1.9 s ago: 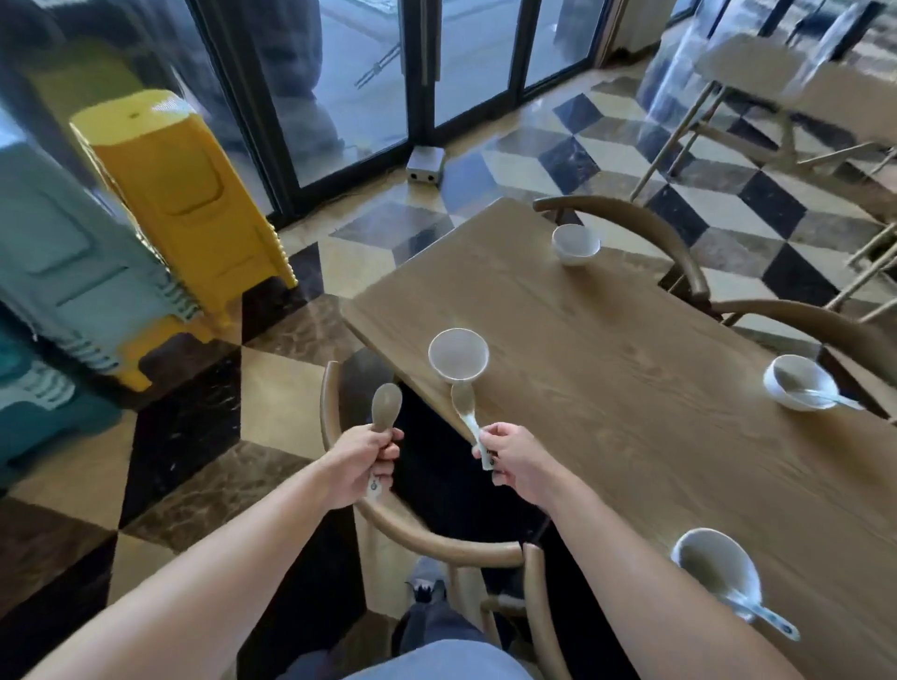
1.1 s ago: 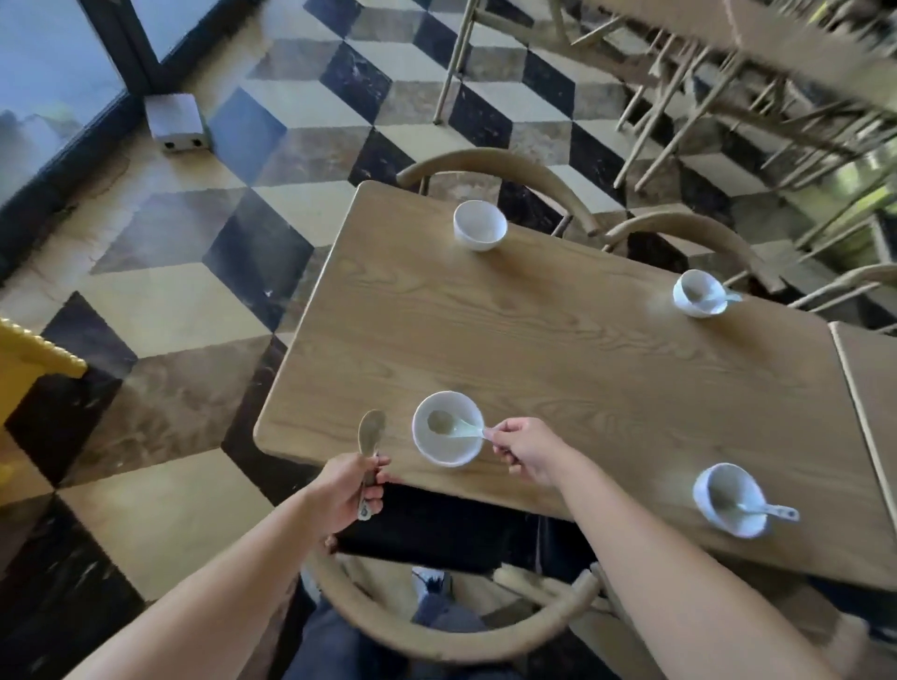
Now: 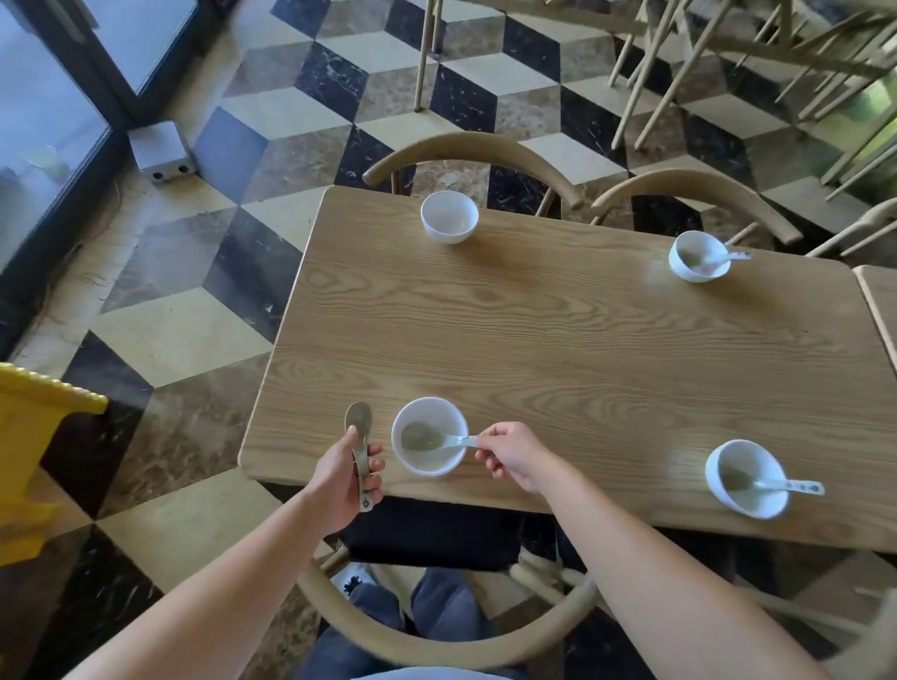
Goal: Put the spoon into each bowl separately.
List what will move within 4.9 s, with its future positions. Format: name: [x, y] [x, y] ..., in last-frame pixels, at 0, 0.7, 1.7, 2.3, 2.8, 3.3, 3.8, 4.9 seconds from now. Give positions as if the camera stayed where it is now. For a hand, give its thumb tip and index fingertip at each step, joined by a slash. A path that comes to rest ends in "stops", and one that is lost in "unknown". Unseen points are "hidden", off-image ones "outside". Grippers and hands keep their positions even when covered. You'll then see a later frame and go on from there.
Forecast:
pale ceramic soup spoon: [360, 446] [358, 438] [521, 269] [478, 206] [456, 213] [456, 216] stops
left hand: [358, 428]/[379, 453] [357, 418]/[377, 446] [402, 339]/[373, 306] [411, 289]/[383, 259] [410, 292]/[384, 260] [411, 291]/[382, 263] [411, 294]/[383, 265] [661, 677]/[638, 643]
right hand: [473, 443]/[477, 445] [480, 439]/[485, 444] [547, 280]/[544, 290] [515, 210]/[512, 216] [489, 212]/[487, 218] [490, 216]/[487, 223] [520, 251]/[517, 255] outside

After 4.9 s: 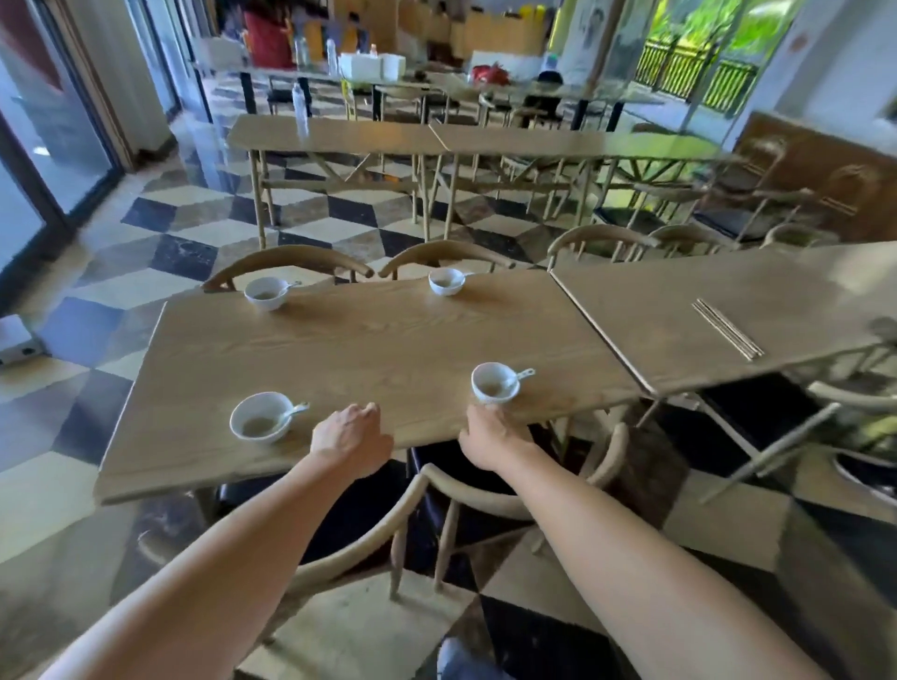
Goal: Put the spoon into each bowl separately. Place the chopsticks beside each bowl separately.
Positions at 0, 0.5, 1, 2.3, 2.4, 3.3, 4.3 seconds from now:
bundle of wooden chopsticks: [729, 329] [729, 329] [729, 329] [729, 329] [729, 329] [711, 309] [702, 461]
left hand: [384, 430]/[374, 424] [580, 429]/[567, 418] [785, 472]/[766, 463] [729, 326]/[717, 328] [725, 323]/[713, 326] [711, 295]/[715, 305] [662, 433]/[663, 436]
right hand: [468, 426]/[475, 424] [643, 459]/[647, 462] [844, 507]/[843, 506] [772, 339]/[775, 342] [758, 335]/[765, 334] [708, 306]/[703, 316] [710, 453]/[703, 464]

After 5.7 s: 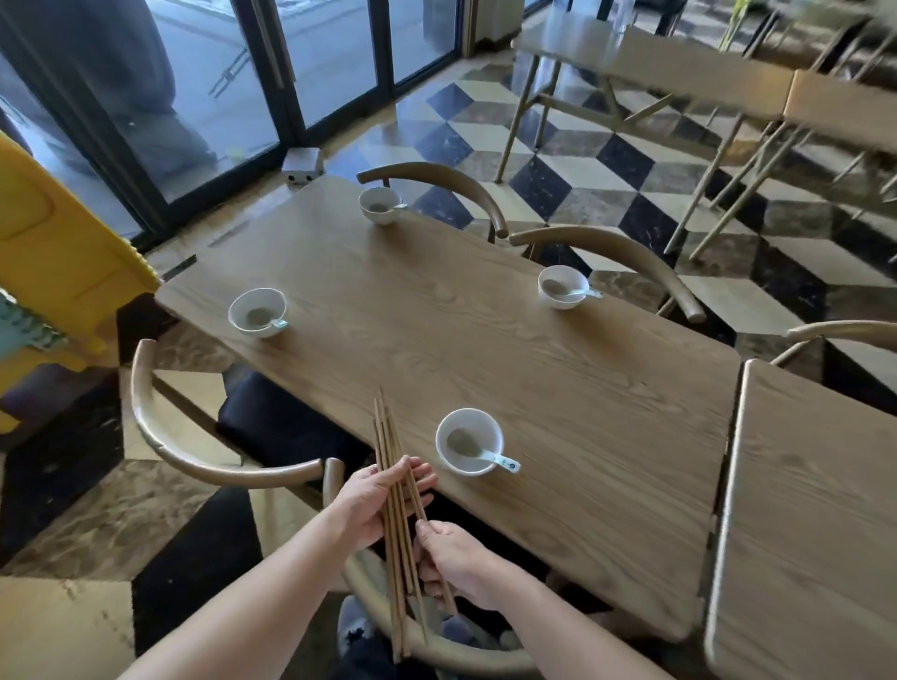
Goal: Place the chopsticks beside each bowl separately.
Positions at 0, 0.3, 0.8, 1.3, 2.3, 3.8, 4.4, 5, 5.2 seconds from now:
bundle of wooden chopsticks: [398, 522] [352, 500] [366, 480] [399, 455] [388, 487] [396, 488] [397, 491] [393, 495] [389, 498]
pair of wooden chopsticks: hidden hidden [414, 483] [558, 492] [522, 513] [523, 499] [525, 493] [531, 483] [531, 482]
left hand: [411, 462]/[422, 469] [379, 449]/[390, 457] [401, 428]/[413, 440] [432, 411]/[443, 423] [426, 443]/[433, 454] [431, 443]/[439, 454] [431, 445]/[438, 454] [428, 449]/[437, 458] [423, 449]/[432, 457]
right hand: [419, 519]/[418, 553] [372, 502]/[360, 534] [379, 510]/[372, 511] [535, 517]/[537, 514] [500, 527]/[492, 537] [495, 534]/[490, 539] [490, 547]/[482, 546] [496, 545]/[491, 539] [496, 547]/[492, 539]

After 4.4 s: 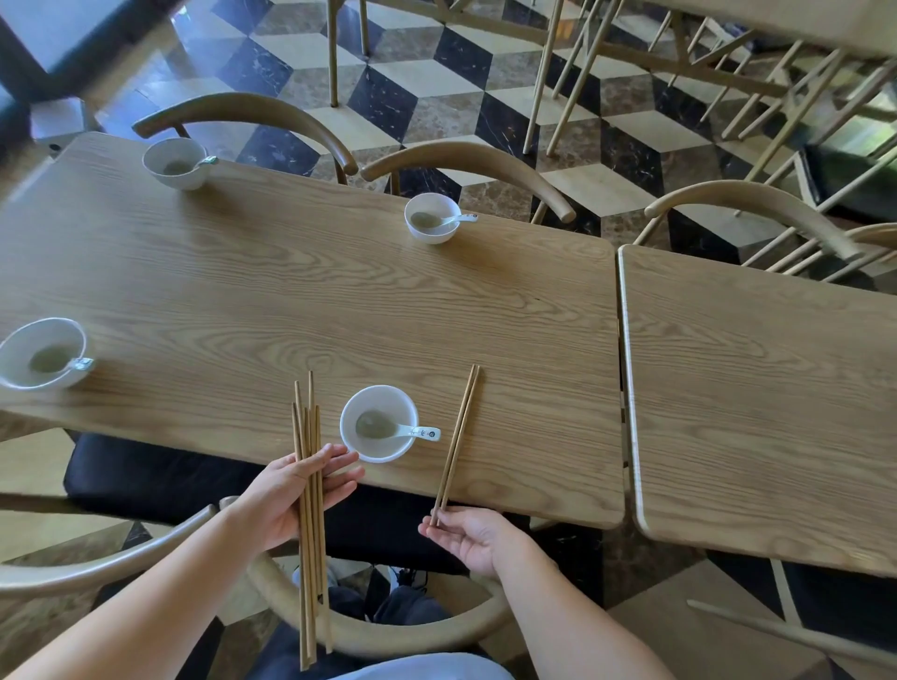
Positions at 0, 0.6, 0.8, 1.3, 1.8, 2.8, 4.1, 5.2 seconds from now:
bundle of wooden chopsticks: [310, 519] [306, 526] [302, 533] [280, 538] [357, 599] [414, 412] [372, 335] [364, 327]
pair of wooden chopsticks: hidden hidden hidden hidden hidden [556, 326] [477, 267] [482, 262]
left hand: [335, 450]/[348, 454] [333, 456]/[347, 460] [326, 459]/[341, 462] [316, 474]/[336, 479] [396, 538]/[413, 544] [431, 346]/[439, 353] [388, 294]/[393, 300] [381, 284]/[387, 290]
right hand: [434, 520]/[426, 521] [440, 516]/[433, 511] [440, 519]/[434, 511] [451, 557]/[443, 551] outside/[333, 669] [520, 375]/[520, 372] [474, 291]/[482, 294] [473, 291]/[479, 287]

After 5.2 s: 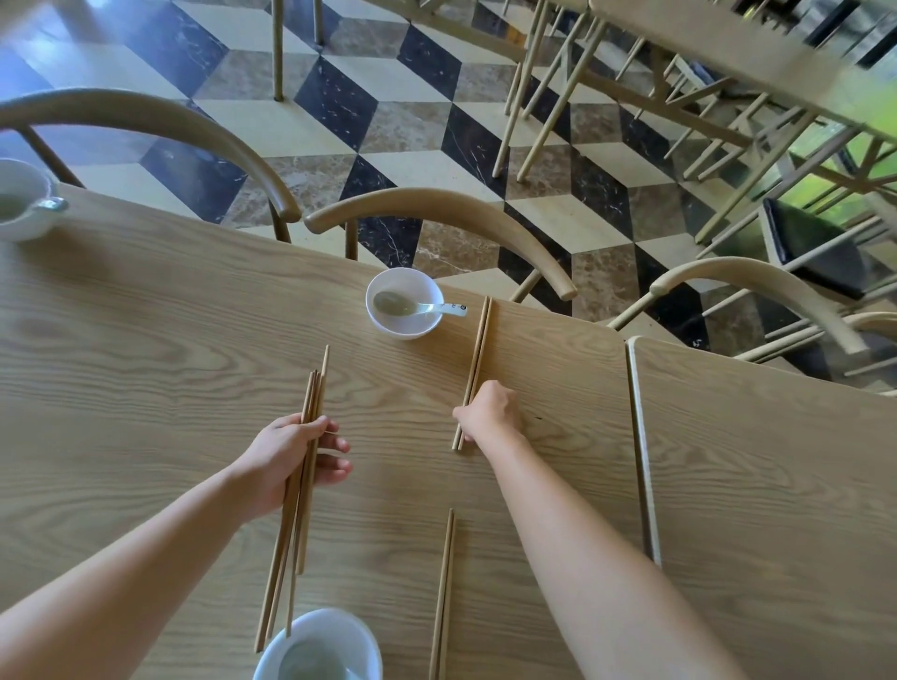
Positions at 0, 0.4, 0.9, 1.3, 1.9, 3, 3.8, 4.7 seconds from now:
bundle of wooden chopsticks: [300, 495] [298, 497] [296, 538] [293, 546] [289, 532] [285, 524] [278, 532] [273, 560]
pair of wooden chopsticks: [443, 599] [443, 599] [439, 645] stops
left hand: [329, 419]/[338, 430] [329, 420]/[337, 432] [330, 452]/[339, 466] [329, 459]/[338, 474] [325, 449]/[334, 463] [318, 443]/[327, 455] [313, 449]/[323, 461] [311, 472]/[321, 486]
right hand: [459, 409]/[469, 410] [455, 538]/[477, 550] [439, 615]/[456, 620] [441, 614]/[454, 618] [479, 466]/[483, 479] [459, 431]/[471, 421] [463, 448]/[473, 448] [447, 563]/[457, 561]

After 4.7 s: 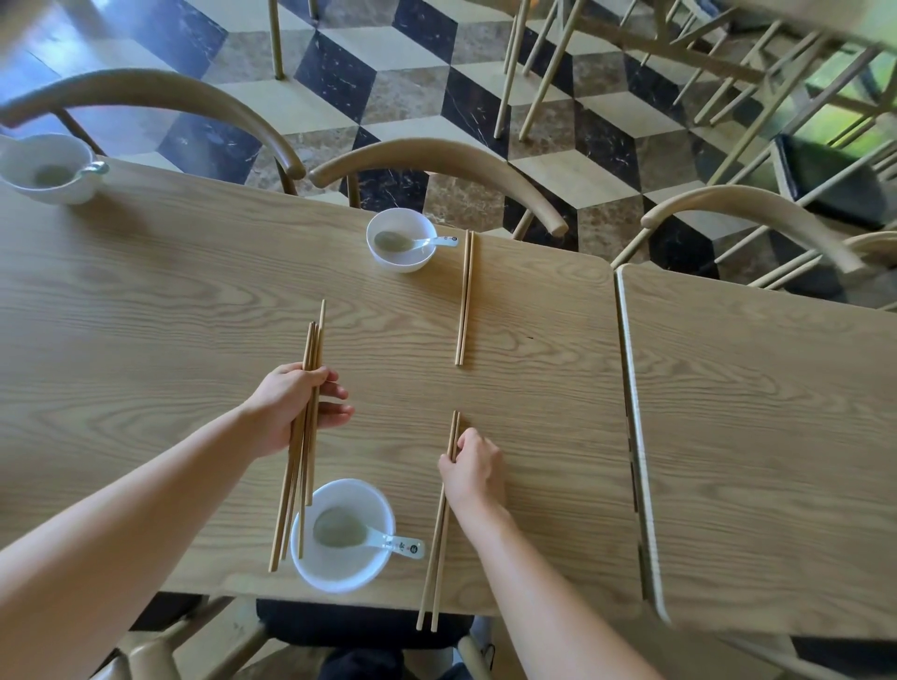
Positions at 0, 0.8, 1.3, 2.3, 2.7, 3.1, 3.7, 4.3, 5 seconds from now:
bundle of wooden chopsticks: [301, 437] [286, 446] [262, 521] outside outside outside outside outside outside
pair of wooden chopsticks: hidden hidden hidden hidden hidden outside outside [46, 477] [30, 492]
left hand: [327, 372]/[336, 381] [315, 378]/[324, 388] [296, 430]/[308, 446] outside outside outside outside outside outside
right hand: [449, 451]/[458, 451] [446, 450]/[459, 449] [477, 495]/[487, 493] outside outside outside outside [15, 496]/[93, 475] [15, 504]/[44, 501]

